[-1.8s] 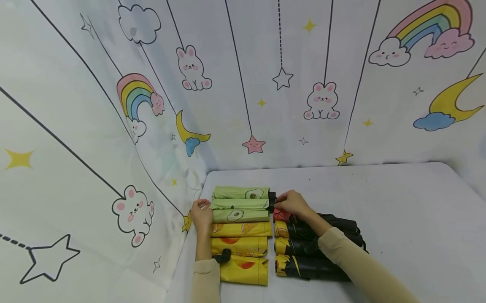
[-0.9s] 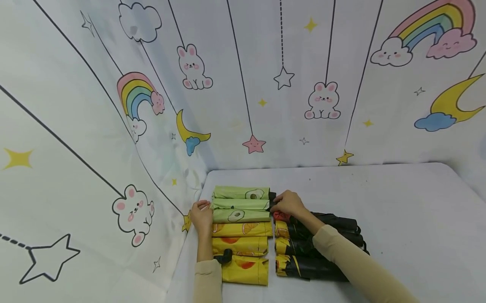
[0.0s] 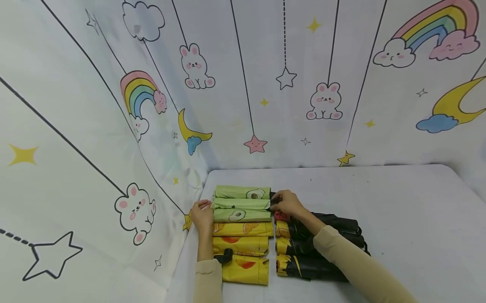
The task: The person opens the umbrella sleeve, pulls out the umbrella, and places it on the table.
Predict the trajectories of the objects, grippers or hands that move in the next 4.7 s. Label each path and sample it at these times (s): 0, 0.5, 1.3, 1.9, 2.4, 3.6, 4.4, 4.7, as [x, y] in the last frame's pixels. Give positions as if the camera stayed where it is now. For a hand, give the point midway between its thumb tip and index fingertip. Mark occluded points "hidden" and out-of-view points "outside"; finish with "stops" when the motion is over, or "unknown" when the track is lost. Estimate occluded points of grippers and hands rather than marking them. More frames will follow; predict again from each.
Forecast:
black folded umbrella with yellow tip: [274, 202] [274, 198] [272, 200] [271, 200] [274, 199] [279, 197] [283, 196] [284, 196]
right hand: [272, 205] [271, 198] [272, 199] [274, 197] [277, 195] [290, 192] [297, 192] [300, 192]

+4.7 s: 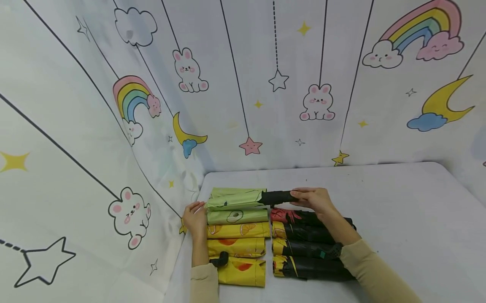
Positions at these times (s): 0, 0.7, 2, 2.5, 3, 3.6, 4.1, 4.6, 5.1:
black folded umbrella with yellow tip: [279, 197] [283, 197] [290, 197] [293, 198] [296, 198] [302, 199] [306, 200] [311, 203] [313, 203]
right hand: [294, 192] [299, 193] [313, 192] [321, 193] [327, 194] [336, 195] [344, 197] [350, 199] [350, 201]

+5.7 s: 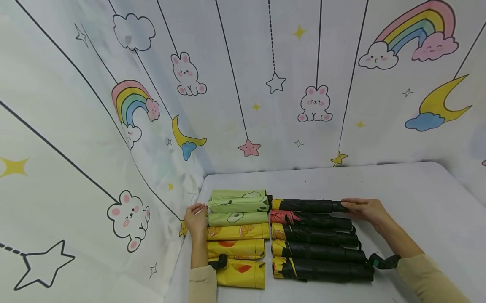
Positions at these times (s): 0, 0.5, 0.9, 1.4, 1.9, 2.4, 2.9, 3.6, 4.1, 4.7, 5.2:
black folded umbrella with yellow-orange tip: [270, 199] [270, 199] [270, 199] [270, 199] [270, 199] [270, 199] [270, 199] [268, 196] [266, 190] stops
left hand: [204, 206] [205, 205] [203, 204] [202, 194] [206, 190] [209, 192] [211, 194] [210, 196] stops
right hand: [345, 204] [346, 206] [346, 202] [325, 192] [301, 190] [283, 193] [274, 196] [269, 200] [265, 191] [261, 185] [264, 184]

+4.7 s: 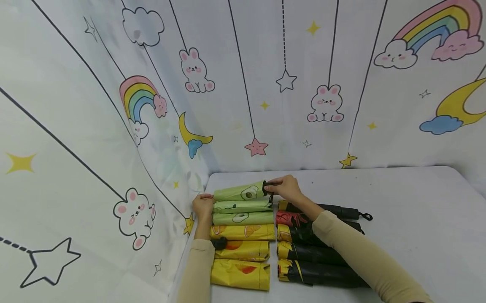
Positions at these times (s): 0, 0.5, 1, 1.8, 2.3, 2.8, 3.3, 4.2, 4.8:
black folded umbrella with yellow-orange tip: [270, 188] [270, 188] [273, 189] [277, 188] [280, 187] [283, 187] [287, 187] [293, 186] [297, 186]
right hand: [268, 185] [271, 184] [275, 183] [284, 182] [290, 182] [298, 181] [304, 181] [318, 181] [326, 181]

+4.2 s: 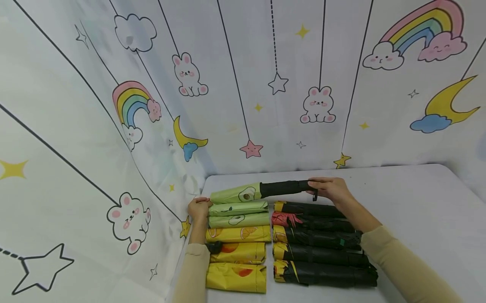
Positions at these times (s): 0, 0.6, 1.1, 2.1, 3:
black folded umbrella with yellow-orange tip: [287, 187] [291, 187] [295, 187] [304, 187] [313, 195]
right hand: [312, 181] [319, 181] [323, 182] [338, 183] [346, 190]

